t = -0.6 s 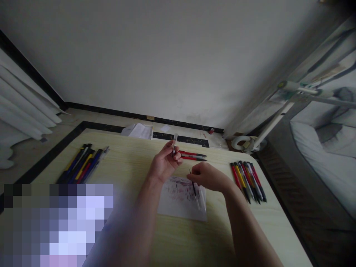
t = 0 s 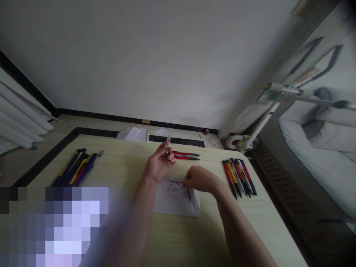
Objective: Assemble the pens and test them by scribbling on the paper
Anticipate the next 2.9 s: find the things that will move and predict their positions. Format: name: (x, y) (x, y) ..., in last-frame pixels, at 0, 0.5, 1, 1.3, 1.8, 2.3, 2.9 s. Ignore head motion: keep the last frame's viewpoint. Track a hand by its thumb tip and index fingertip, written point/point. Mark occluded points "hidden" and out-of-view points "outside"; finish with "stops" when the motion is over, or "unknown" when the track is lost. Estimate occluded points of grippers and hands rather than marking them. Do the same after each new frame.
clear pen barrel: (167, 145) (166, 146) (161, 149) (167, 165) outside outside outside
left hand: (167, 149)/(167, 143) (166, 150)/(166, 144) (163, 149)/(161, 144) (165, 174)/(164, 165) outside outside outside
right hand: (187, 182)/(190, 186) (179, 183)/(187, 185) (205, 190)/(210, 195) (233, 233)/(229, 236) outside outside unknown

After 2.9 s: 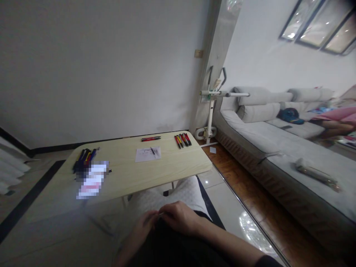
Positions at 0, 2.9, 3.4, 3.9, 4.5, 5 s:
clear pen barrel: (159, 214) hidden hidden (147, 162) stops

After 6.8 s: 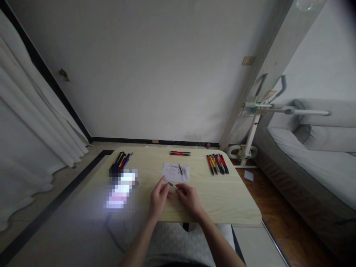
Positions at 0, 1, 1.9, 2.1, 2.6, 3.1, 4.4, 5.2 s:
clear pen barrel: (170, 182) (168, 184) (166, 184) (162, 181) (159, 161) (176, 164) (173, 168) (171, 170)
left hand: (169, 186)/(165, 176) (169, 185)/(165, 180) (166, 185)/(163, 180) (163, 181)/(159, 178) (161, 161)/(161, 160) (176, 166)/(177, 163) (172, 168)/(174, 166) (174, 191)/(176, 187)

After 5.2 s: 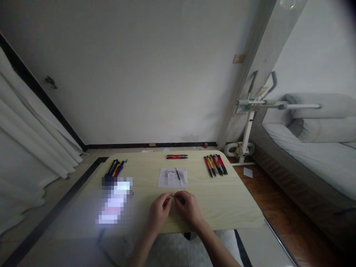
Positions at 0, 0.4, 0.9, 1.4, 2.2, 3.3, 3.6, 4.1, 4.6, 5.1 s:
left hand: (171, 200)/(173, 195) (171, 200)/(173, 199) (171, 200)/(173, 200) (171, 200)/(172, 200) (171, 200)/(173, 200) (171, 200)/(173, 199) (171, 200)/(173, 201) (170, 199)/(172, 204) (170, 199)/(171, 204) (169, 198)/(171, 201)

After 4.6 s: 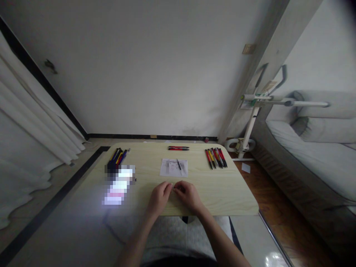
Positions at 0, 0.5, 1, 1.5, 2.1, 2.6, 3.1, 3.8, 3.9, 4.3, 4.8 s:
small white pen clicker part: (171, 185) (170, 183) (170, 182) (173, 167) (175, 161) hidden hidden hidden hidden hidden hidden
left hand: (172, 185)/(172, 190) (171, 185)/(172, 187) (170, 183)/(171, 184) (172, 169)/(173, 168) (176, 164)/(175, 166) (174, 163)/(176, 160) (171, 186)/(173, 186) (173, 189)/(176, 190) (173, 189)/(175, 190) (170, 189)/(174, 190) (169, 191)/(174, 190)

